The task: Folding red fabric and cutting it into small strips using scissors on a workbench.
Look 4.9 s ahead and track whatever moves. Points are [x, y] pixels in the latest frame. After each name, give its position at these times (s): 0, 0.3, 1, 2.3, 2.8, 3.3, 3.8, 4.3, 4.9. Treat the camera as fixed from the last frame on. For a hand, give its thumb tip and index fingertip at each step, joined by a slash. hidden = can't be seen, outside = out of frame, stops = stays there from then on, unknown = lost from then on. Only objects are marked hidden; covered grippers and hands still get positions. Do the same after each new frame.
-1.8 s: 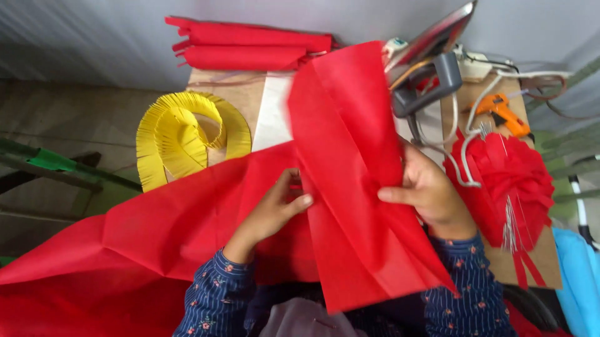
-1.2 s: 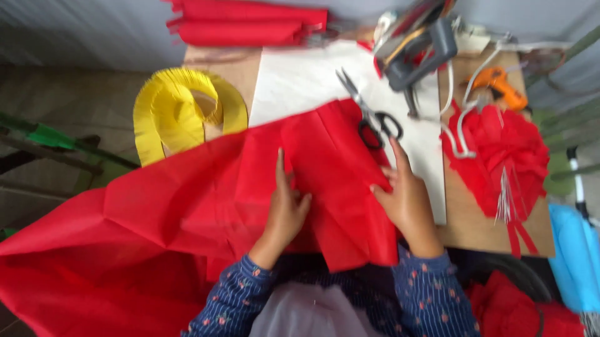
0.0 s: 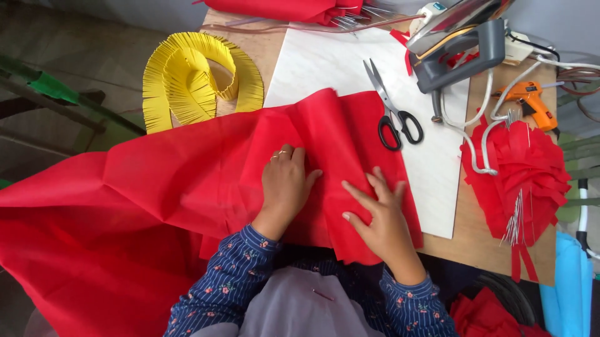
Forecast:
large red fabric sheet: [159, 206] [157, 207] [163, 209] [108, 255] stops
folded red fabric piece: [345, 173] [357, 163] [413, 196] [355, 174] [347, 180] [354, 182] [360, 172] [340, 170] [341, 181]
left hand: [318, 177]/[301, 159] [330, 175]/[320, 146] [302, 217]/[302, 215] [345, 170]/[343, 154] [331, 176]/[338, 153] [337, 190]/[348, 165] [336, 188]/[345, 167] [324, 170]/[327, 153] [322, 201]/[327, 182]
right hand: [345, 214]/[342, 182] [359, 215]/[382, 177] [420, 224]/[443, 184] [378, 192]/[406, 152] [364, 196]/[365, 173] [393, 162]/[404, 141] [443, 107]/[438, 96] [364, 172]/[371, 168] [366, 189]/[374, 184]

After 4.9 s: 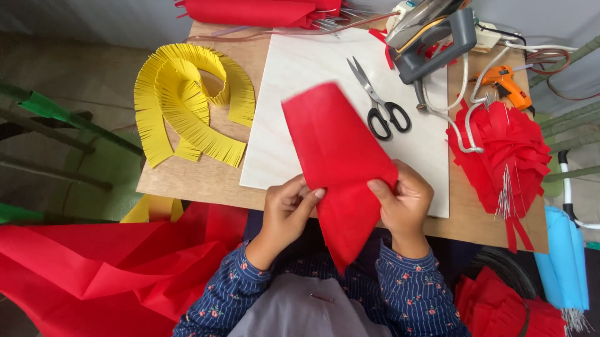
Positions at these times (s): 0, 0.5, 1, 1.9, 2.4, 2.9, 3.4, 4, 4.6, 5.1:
folded red fabric piece: [339, 170] [336, 176] [325, 172] [311, 156] [338, 182] [352, 164] [357, 166] [362, 171] [380, 172] [384, 173]
left hand: [322, 192]/[325, 172] [323, 180]/[322, 163] [311, 175]/[310, 161] [298, 170]/[293, 160] [263, 161]/[259, 145] [275, 148]/[267, 135] [270, 150]/[257, 127] [269, 158]/[249, 159] [274, 183]/[278, 151] [275, 170]/[280, 139]
right hand: [364, 175]/[370, 169] [351, 161]/[351, 162] [348, 179]/[356, 162] [387, 191]/[391, 183] [429, 199]/[429, 191] [443, 165]/[455, 165] [441, 193]/[467, 144] [447, 191]/[450, 174] [472, 196]/[481, 174] [471, 194]/[504, 150]

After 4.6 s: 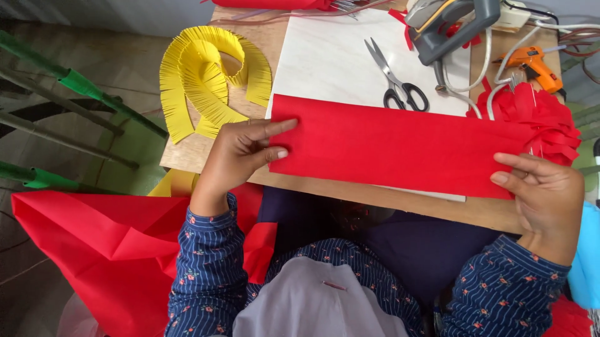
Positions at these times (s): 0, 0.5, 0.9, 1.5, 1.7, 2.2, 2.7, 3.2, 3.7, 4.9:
folded red fabric piece: [394, 147] [398, 148] [396, 145] [381, 171] [379, 172] [381, 184] [363, 201] [359, 225] [353, 241] [383, 182]
left hand: [288, 153]/[292, 121] [289, 142]/[295, 112] [286, 137]/[291, 109] [280, 148]/[286, 144] [276, 149]/[283, 143] [272, 156]/[280, 158] [259, 180]/[277, 189] [369, 237]/[381, 220] [350, 197]/[393, 251] [356, 184]/[361, 176]
right hand: [491, 176]/[502, 154] [489, 173]/[528, 127] [488, 172]/[516, 127] [496, 183]/[489, 176] [484, 177]/[483, 180] [492, 187]/[487, 196] [438, 213]/[435, 203] [410, 215]/[408, 209] [423, 197]/[414, 191] [445, 148]/[439, 133]

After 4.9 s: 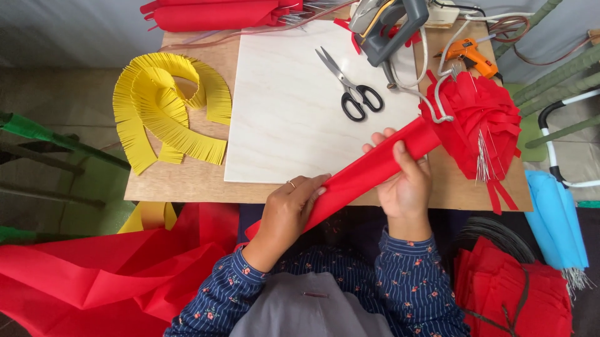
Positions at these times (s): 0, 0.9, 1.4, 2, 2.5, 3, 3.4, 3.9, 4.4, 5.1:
folded red fabric piece: [349, 183] [333, 192] [328, 197] [334, 195] [357, 167] [353, 148] [359, 155] [367, 152] [314, 226] [306, 207]
left hand: [324, 188]/[328, 180] [301, 201]/[307, 191] [294, 202]/[300, 194] [292, 204]/[299, 188] [280, 212]/[280, 201] [266, 206]/[274, 200] [271, 224]/[268, 206] [267, 216]/[261, 202] [264, 280]/[255, 251] [292, 211]/[290, 209]
right hand: [400, 142]/[393, 129] [395, 164]/[413, 153] [405, 168]/[413, 164] [408, 159]/[424, 135] [438, 112]/[450, 99] [423, 81]/[433, 73] [433, 86]/[446, 77] [449, 92]/[467, 79] [361, 174]/[370, 161] [351, 150]/[354, 129]

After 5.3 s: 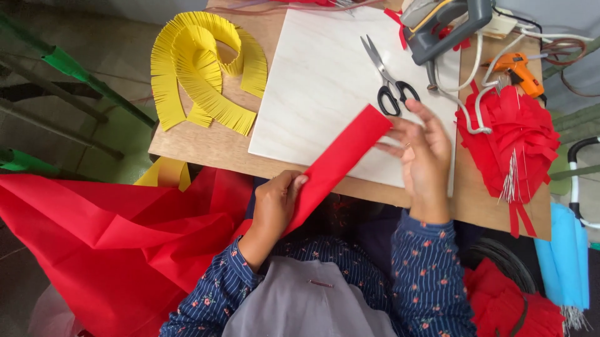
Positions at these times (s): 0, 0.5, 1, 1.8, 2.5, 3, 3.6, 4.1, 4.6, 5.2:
folded red fabric piece: [319, 178] [332, 186] [338, 193] [287, 154] [304, 157] [328, 185] [330, 195] [329, 199] [300, 218] [301, 226]
black-handled scissors: [387, 78] [387, 78] [387, 78] [388, 78] [382, 209] [364, 247] [353, 238] [355, 243] stops
short red fabric offcut: hidden hidden hidden hidden hidden hidden hidden hidden [348, 172] [355, 183]
left hand: [305, 178]/[303, 178] [326, 179]/[323, 176] [334, 203]/[331, 182] [289, 168]/[304, 156] [303, 169]/[320, 145] [325, 197]/[348, 174] [326, 211]/[350, 185] [327, 217]/[353, 188] [329, 214]/[328, 204] [334, 222]/[341, 211]
right hand: [411, 124]/[411, 103] [332, 174]/[330, 164] [366, 155]/[367, 150] [393, 104]/[404, 82] [383, 259]/[364, 217] [375, 285]/[350, 253] [361, 268]/[345, 251] [356, 280]/[350, 261] [365, 283]/[352, 268] [375, 287]/[352, 267]

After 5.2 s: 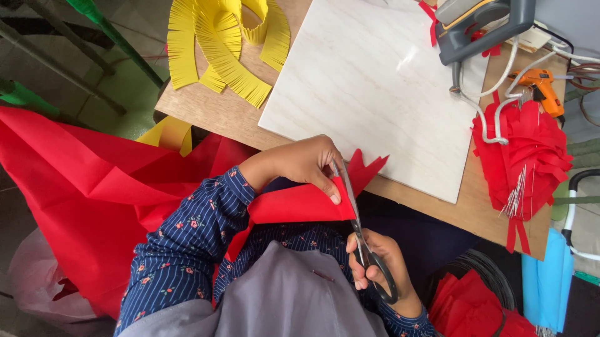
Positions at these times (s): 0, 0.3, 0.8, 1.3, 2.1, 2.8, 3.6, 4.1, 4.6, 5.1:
folded red fabric piece: [305, 203] [301, 198] [301, 123] [343, 199] [375, 184] [387, 182] [383, 160] [370, 181] [373, 141] [383, 153]
black-handled scissors: [359, 229] [355, 226] [424, 227] [441, 167] [479, 169] [491, 183] [471, 160] [454, 178] [405, 209] [408, 191]
short red fabric offcut: [364, 170] [360, 163] [356, 72] stops
left hand: [339, 204]/[347, 195] [338, 199]/[334, 191] [324, 109]/[349, 43] [381, 194]/[417, 127] [349, 188]/[389, 189] [357, 185]/[404, 196] [387, 166]/[415, 164] [367, 189]/[394, 190] [369, 150]/[395, 143] [377, 163]/[404, 158]
right hand: [372, 272]/[348, 252] [356, 262]/[346, 249] [422, 270]/[400, 239] [383, 183]/[415, 177] [420, 172]/[453, 172] [430, 178]/[460, 185] [418, 163]/[444, 164] [407, 184]/[430, 180] [384, 238]/[389, 211] [389, 216]/[393, 203]

